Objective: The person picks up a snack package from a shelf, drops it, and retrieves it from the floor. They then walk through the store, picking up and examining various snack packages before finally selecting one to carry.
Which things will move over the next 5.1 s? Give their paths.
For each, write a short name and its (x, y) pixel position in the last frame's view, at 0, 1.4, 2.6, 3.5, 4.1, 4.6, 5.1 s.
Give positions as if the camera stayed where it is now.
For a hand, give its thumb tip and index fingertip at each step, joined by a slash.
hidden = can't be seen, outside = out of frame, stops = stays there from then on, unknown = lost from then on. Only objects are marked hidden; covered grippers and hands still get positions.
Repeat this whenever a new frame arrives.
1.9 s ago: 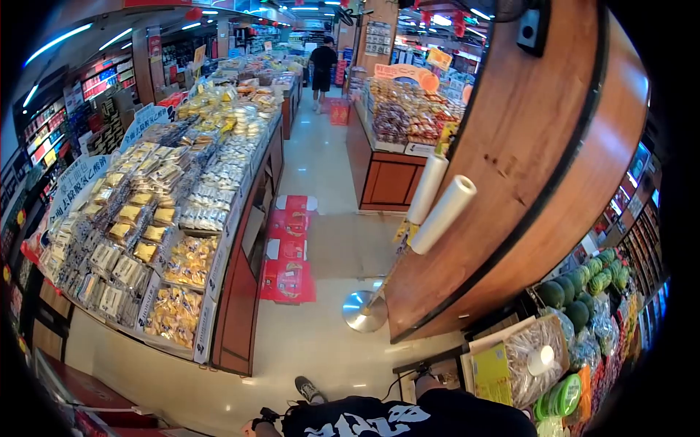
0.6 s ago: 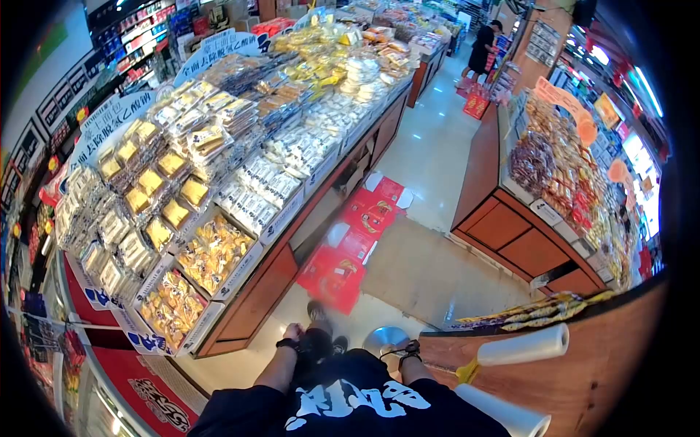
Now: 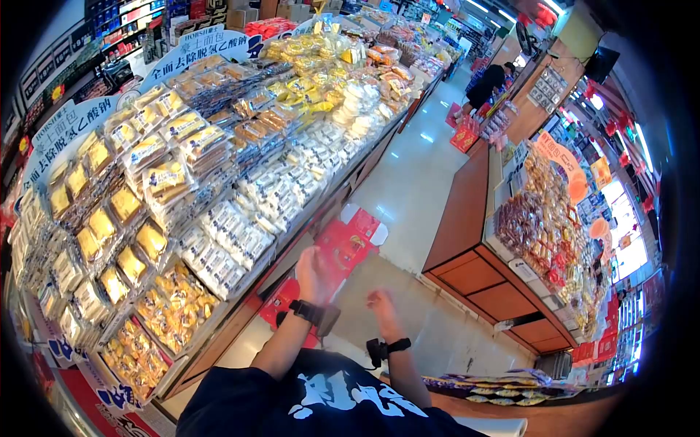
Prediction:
clear packet of brown toast: (276, 117) (276, 117) (306, 152) (272, 205) (255, 421) outside outside
left hand: (307, 248)/(316, 250) (273, 100)/(267, 104) (312, 140)/(311, 143) (276, 227)/(276, 227) outside outside outside
right hand: (380, 290)/(374, 290) (321, 108)/(313, 113) (321, 134)/(310, 133) (296, 179)/(272, 185) (263, 416)/(244, 425) outside outside

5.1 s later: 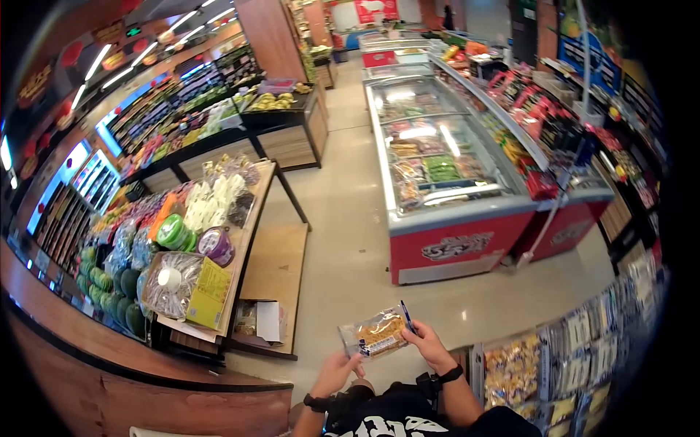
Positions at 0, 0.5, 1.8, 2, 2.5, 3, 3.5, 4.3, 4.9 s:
clear packet of brown toast: (378, 333) (337, 229) (393, 152) (404, 158) (403, 159) (401, 161) (400, 154) hidden hidden
left hand: (359, 357)/(363, 357) (319, 247)/(324, 253) (374, 149)/(379, 150) (387, 158)/(391, 160) (393, 151)/(396, 156) (393, 152)/(395, 157) (388, 147)/(394, 146) (323, 230)/(327, 232) (354, 287)/(357, 284)
right hand: (403, 331)/(397, 326) (355, 229)/(354, 229) (393, 159)/(401, 161) (403, 164)/(411, 166) (399, 165)/(405, 168) (396, 167)/(404, 169) (392, 166)/(396, 171) (303, 263)/(304, 262) (305, 307)/(306, 303)

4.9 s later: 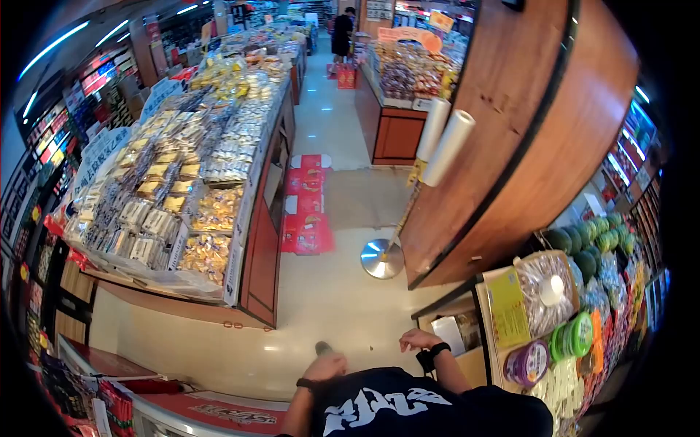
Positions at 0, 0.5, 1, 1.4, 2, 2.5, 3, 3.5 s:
left hand: (344, 362)/(342, 368) (298, 284)/(296, 291) (314, 226)/(310, 235) (322, 183)/(317, 190) (304, 133)/(302, 138) (258, 112)/(260, 109) (225, 99)/(226, 100) (220, 97)/(222, 100)
right hand: (401, 340)/(401, 347) (367, 287)/(368, 295) (358, 225)/(358, 230) (353, 179)/(353, 184) (328, 126)/(327, 130) (283, 105)/(282, 108) (250, 94)/(247, 98) (237, 91)/(236, 95)

